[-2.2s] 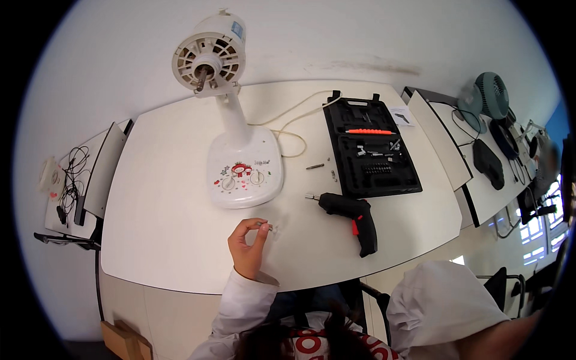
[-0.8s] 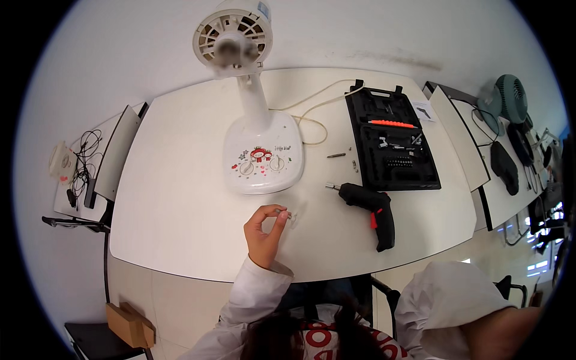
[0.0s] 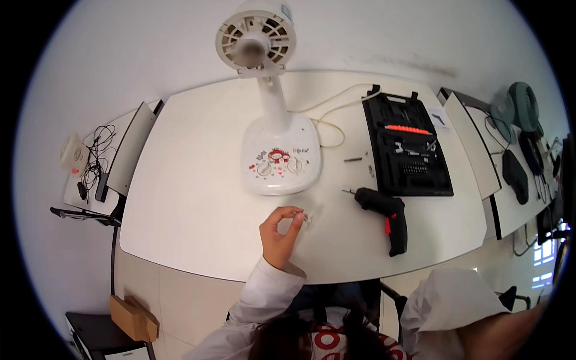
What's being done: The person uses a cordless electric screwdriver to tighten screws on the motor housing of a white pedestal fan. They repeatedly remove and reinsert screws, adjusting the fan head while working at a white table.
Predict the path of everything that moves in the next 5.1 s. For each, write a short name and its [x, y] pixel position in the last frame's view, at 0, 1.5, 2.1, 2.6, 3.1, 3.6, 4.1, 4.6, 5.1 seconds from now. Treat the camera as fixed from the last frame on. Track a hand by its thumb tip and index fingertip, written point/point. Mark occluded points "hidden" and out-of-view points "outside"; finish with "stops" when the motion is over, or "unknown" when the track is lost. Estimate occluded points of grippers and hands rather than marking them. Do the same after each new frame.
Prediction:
white fan motor head: [257, 38] [257, 38] [257, 38] [257, 38] [240, 51] [239, 50] [227, 50] [224, 50] [223, 48]
metal bolt with white plastic knob: [306, 218] [299, 225] [325, 213] [311, 138] [297, 78] [291, 77] [283, 72] stops
left hand: [301, 214]/[299, 210] [288, 221]/[286, 217] [259, 222]/[264, 200] [271, 120]/[254, 86] [265, 113]/[259, 88] [272, 109]/[259, 77] [236, 101]/[238, 71] [236, 93]/[235, 74] [237, 95]/[238, 74]

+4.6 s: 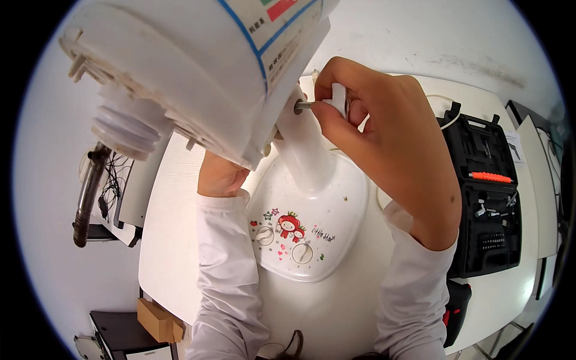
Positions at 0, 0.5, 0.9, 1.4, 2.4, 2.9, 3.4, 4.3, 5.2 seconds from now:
white fan motor head: [203, 63] [198, 59] [195, 56] [193, 51] [194, 47] [191, 48] [187, 49] [224, 44] hidden
metal bolt with white plastic knob: [333, 102] [330, 97] [331, 98] [323, 95] [306, 89] [314, 93] [328, 92] [371, 305] [322, 290]
black and red cordless screwdriver: [458, 301] [458, 301] [458, 301] [458, 301] [458, 301] [458, 301] [458, 301] [458, 301] [452, 287]
left hand: [244, 145]/[251, 92] [248, 148]/[255, 93] [250, 145]/[256, 85] [236, 148]/[251, 89] [249, 142]/[251, 78] [246, 143]/[251, 86] [287, 163]/[262, 104] [356, 301]/[360, 302] [308, 295]/[318, 300]
right hand: [331, 108]/[339, 102] [323, 99]/[331, 92] [322, 101]/[329, 94] [317, 104]/[321, 92] [312, 95]/[318, 86] [305, 103]/[320, 91] [325, 99]/[327, 88] [372, 317]/[374, 301] [450, 316]/[462, 302]

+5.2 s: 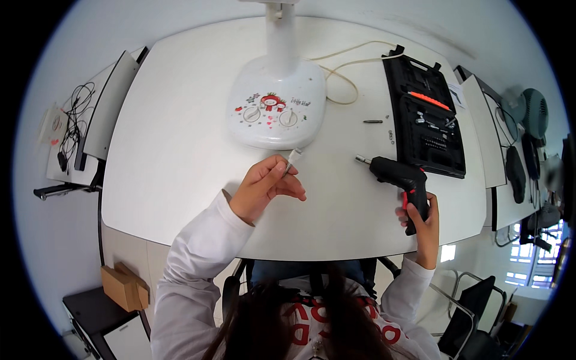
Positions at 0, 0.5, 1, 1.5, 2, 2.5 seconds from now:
metal bolt with white plastic knob: [293, 158] [320, 161] [314, 162] [317, 172] stops
black and red cordless screwdriver: [404, 178] [388, 183] [373, 185] [381, 196] [379, 202] [377, 195]
left hand: [282, 163]/[290, 171] [313, 170]/[311, 160] [311, 170]/[305, 166] [317, 184]/[314, 177] [317, 189]/[315, 184] [316, 185]/[316, 179]
right hand: [409, 203]/[417, 195] [400, 212]/[400, 198] [379, 218]/[389, 196] [378, 228]/[384, 199] [376, 229]/[384, 203] [381, 223]/[381, 206]

